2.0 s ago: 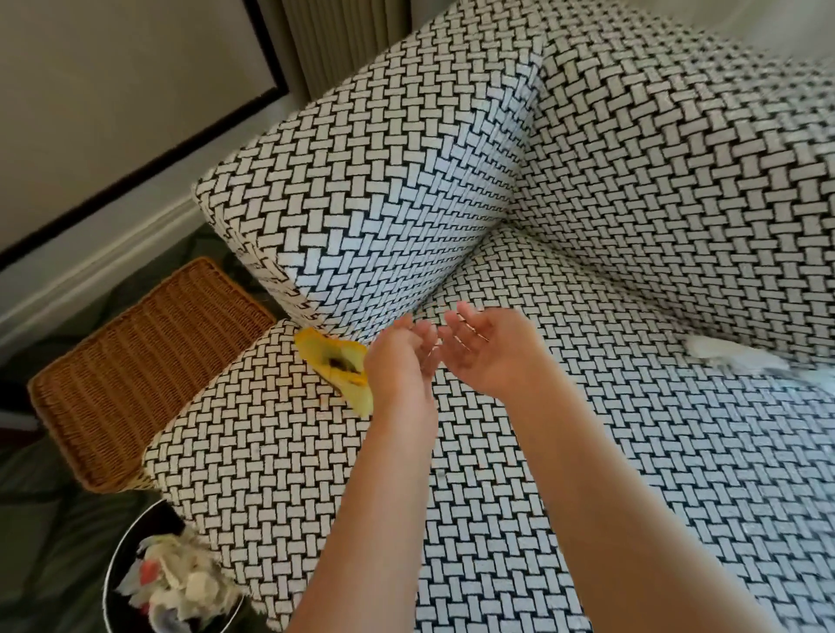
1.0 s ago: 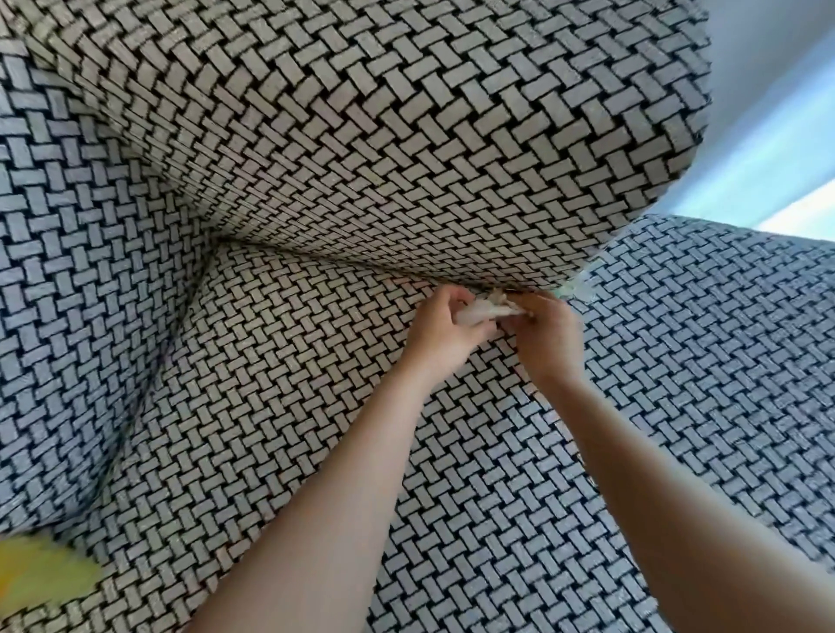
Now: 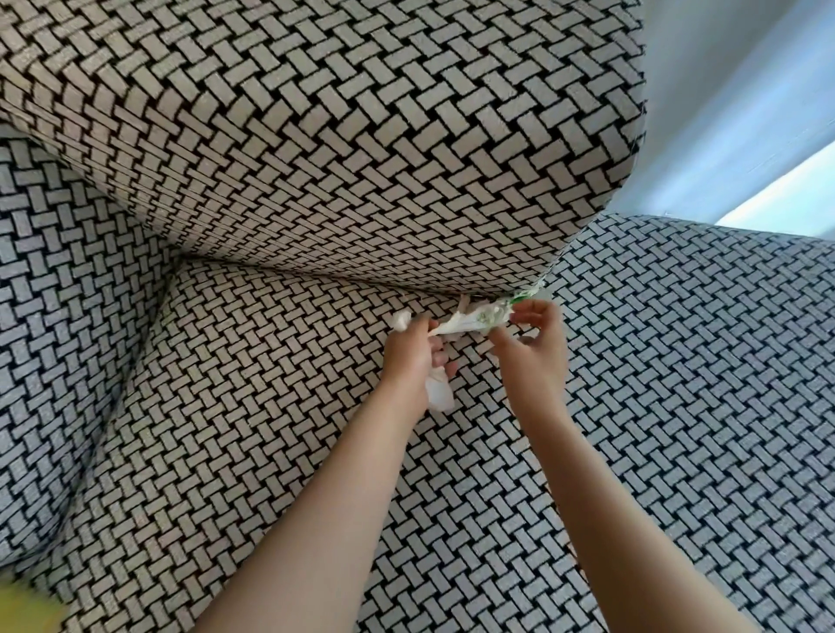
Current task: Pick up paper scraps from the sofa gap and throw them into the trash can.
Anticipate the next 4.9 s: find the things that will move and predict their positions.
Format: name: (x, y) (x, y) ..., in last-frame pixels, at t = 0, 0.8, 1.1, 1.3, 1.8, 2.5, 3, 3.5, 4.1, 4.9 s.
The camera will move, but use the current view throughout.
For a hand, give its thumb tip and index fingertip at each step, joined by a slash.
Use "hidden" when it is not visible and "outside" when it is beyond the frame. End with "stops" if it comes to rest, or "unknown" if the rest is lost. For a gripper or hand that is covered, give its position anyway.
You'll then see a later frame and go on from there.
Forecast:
white paper scraps: (457, 329) (356, 323) (365, 314) (387, 334) (454, 340) (409, 335) (393, 329) (407, 353) (379, 332) (350, 331)
left hand: (428, 317)/(443, 326) (366, 308)/(362, 332) (362, 286)/(370, 301) (371, 277)/(382, 292) (431, 328)/(437, 310) (394, 286)/(441, 308) (366, 291)/(375, 298) (407, 362)/(403, 330) (370, 280)/(405, 307) (403, 306)/(408, 325)
right hand: (488, 319)/(506, 306) (405, 287)/(389, 282) (416, 293)/(407, 288) (439, 314)/(428, 304) (468, 342)/(448, 320) (402, 334)/(398, 320) (439, 330)/(429, 295) (457, 312)/(445, 304) (403, 351)/(388, 327) (400, 357)/(380, 350)

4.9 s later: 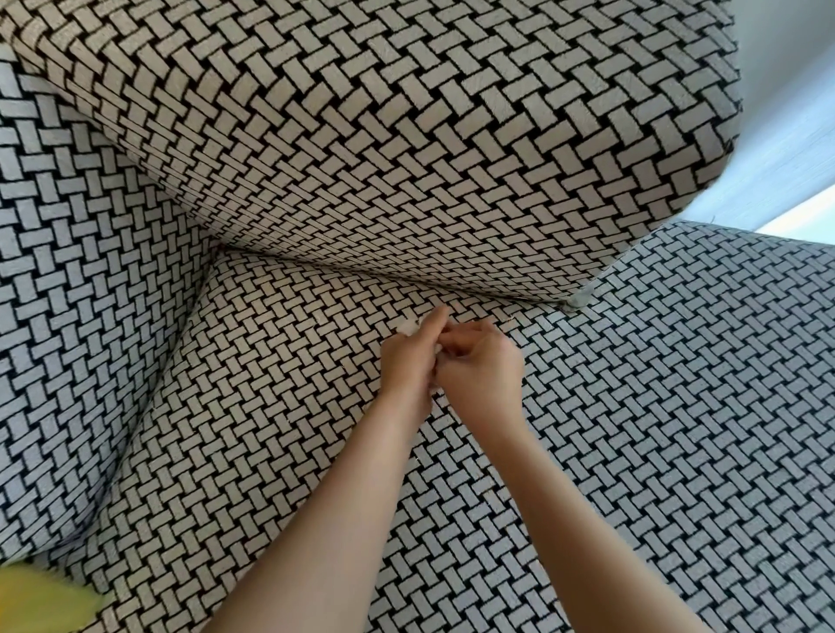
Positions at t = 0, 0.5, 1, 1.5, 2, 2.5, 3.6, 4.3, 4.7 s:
white paper scraps: (410, 328) (422, 366) (420, 353) (433, 354) (467, 353) (467, 353) (526, 344) (513, 343) (506, 342)
left hand: (451, 305)/(455, 324) (430, 312)/(441, 333) (425, 297)/(430, 317) (441, 299)/(454, 316) (472, 300)/(482, 314) (470, 299)/(481, 314) (509, 287)/(535, 309) (530, 302)/(551, 321) (508, 312)/(523, 327)
right hand: (448, 356)/(427, 349) (434, 329)/(457, 270) (422, 311)/(449, 298) (480, 326)/(479, 309) (515, 341)/(510, 302) (501, 317)/(493, 315) (557, 337)/(544, 324) (553, 338)/(538, 325) (578, 314)/(569, 281)

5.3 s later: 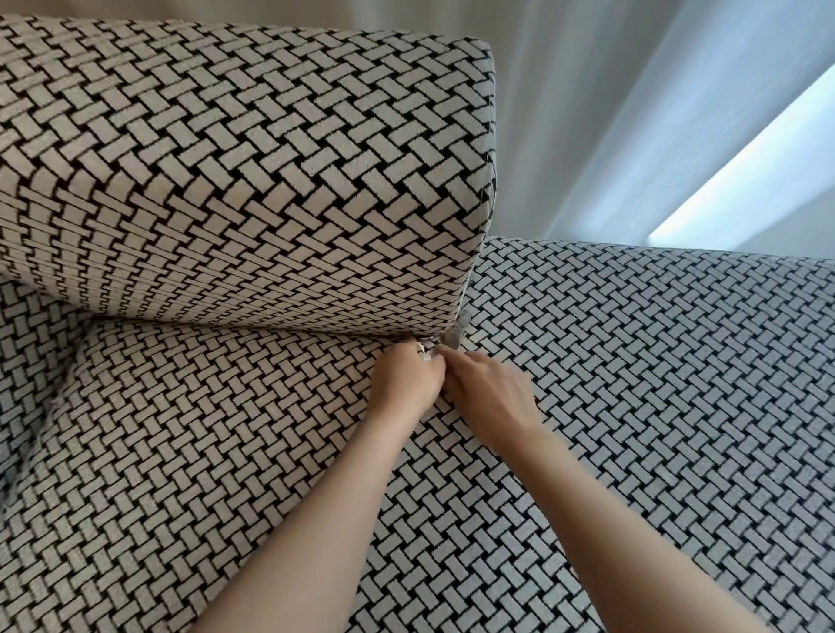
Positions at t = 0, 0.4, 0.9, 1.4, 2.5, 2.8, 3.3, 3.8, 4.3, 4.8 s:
white paper scraps: hidden hidden hidden hidden (409, 374) (408, 370) (431, 370) (420, 402) (409, 437) (382, 490)
silver coins: (453, 335) (479, 328) (453, 337) (453, 337) (453, 337) (478, 358) (454, 354) stops
left hand: (436, 349)/(436, 363) (454, 356)/(453, 338) (430, 359)/(421, 353) (430, 361)/(416, 336) (431, 373)/(424, 340) (423, 375)/(426, 346) (452, 374)/(468, 369) (472, 397)/(485, 341) (426, 432)/(447, 427) (402, 450)/(417, 439)
right hand: (438, 356)/(430, 330) (465, 326)/(475, 297) (471, 280)/(475, 250) (451, 313)/(420, 278) (489, 342)/(463, 298) (496, 356)/(481, 332) (555, 349)/(541, 317) (507, 360)/(530, 311) (510, 416)/(504, 402) (561, 410)/(551, 395)

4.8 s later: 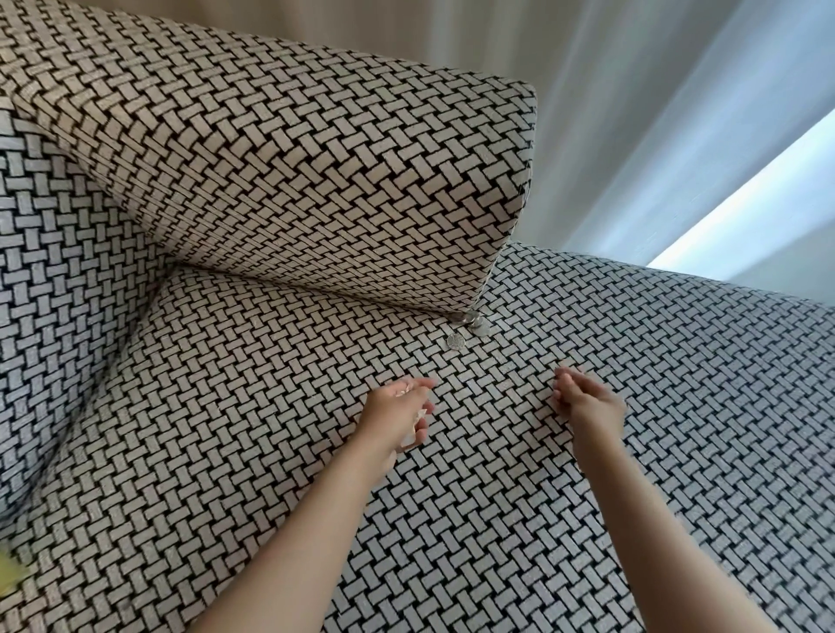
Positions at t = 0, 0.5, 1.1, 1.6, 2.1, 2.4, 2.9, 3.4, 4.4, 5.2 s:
white paper scraps: (407, 418) (365, 426) outside outside outside outside stops
left hand: (426, 390)/(438, 385) (342, 384)/(368, 382) outside outside outside outside outside (225, 446)/(230, 437) (459, 327)/(449, 309) (471, 353)/(453, 329)
right hand: (556, 380)/(549, 369) (387, 398)/(360, 392) outside outside outside outside outside (314, 430)/(297, 423) (465, 305)/(472, 304) (480, 317)/(474, 316)

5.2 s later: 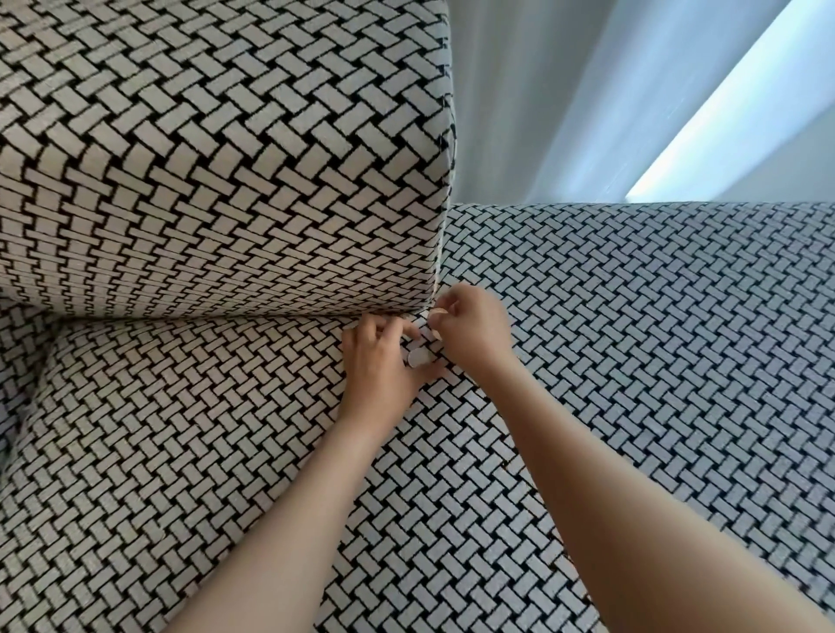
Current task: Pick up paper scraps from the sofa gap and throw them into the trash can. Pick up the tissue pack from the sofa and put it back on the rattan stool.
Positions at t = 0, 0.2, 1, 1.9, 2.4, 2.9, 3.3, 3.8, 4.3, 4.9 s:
silver coins: (428, 337) (448, 334) hidden hidden (247, 373) (107, 487) outside outside outside hidden
left hand: (439, 357)/(413, 330) (435, 350)/(420, 341) (392, 305)/(389, 316) (294, 339)/(309, 327) (234, 336)/(270, 325) (34, 470)/(74, 430) outside outside outside outside
right hand: (441, 311)/(434, 309) (445, 315)/(444, 313) (437, 281)/(427, 247) (331, 330)/(342, 318) (321, 309)/(311, 330) (115, 440)/(62, 455) outside outside outside outside

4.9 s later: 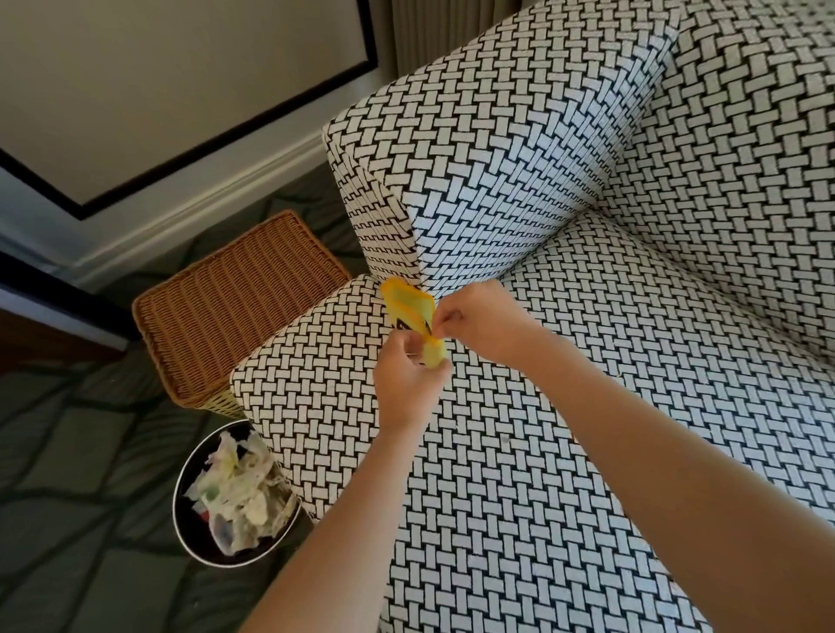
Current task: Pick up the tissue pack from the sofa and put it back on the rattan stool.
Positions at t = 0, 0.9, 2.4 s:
yellow pouch (tissue pack): (414, 317) (321, 344) (267, 280)
left hand: (449, 356)/(430, 341) (286, 338)/(287, 345) (220, 287)/(218, 288)
right hand: (436, 327)/(433, 331) (317, 304)/(315, 304) (267, 274)/(269, 275)

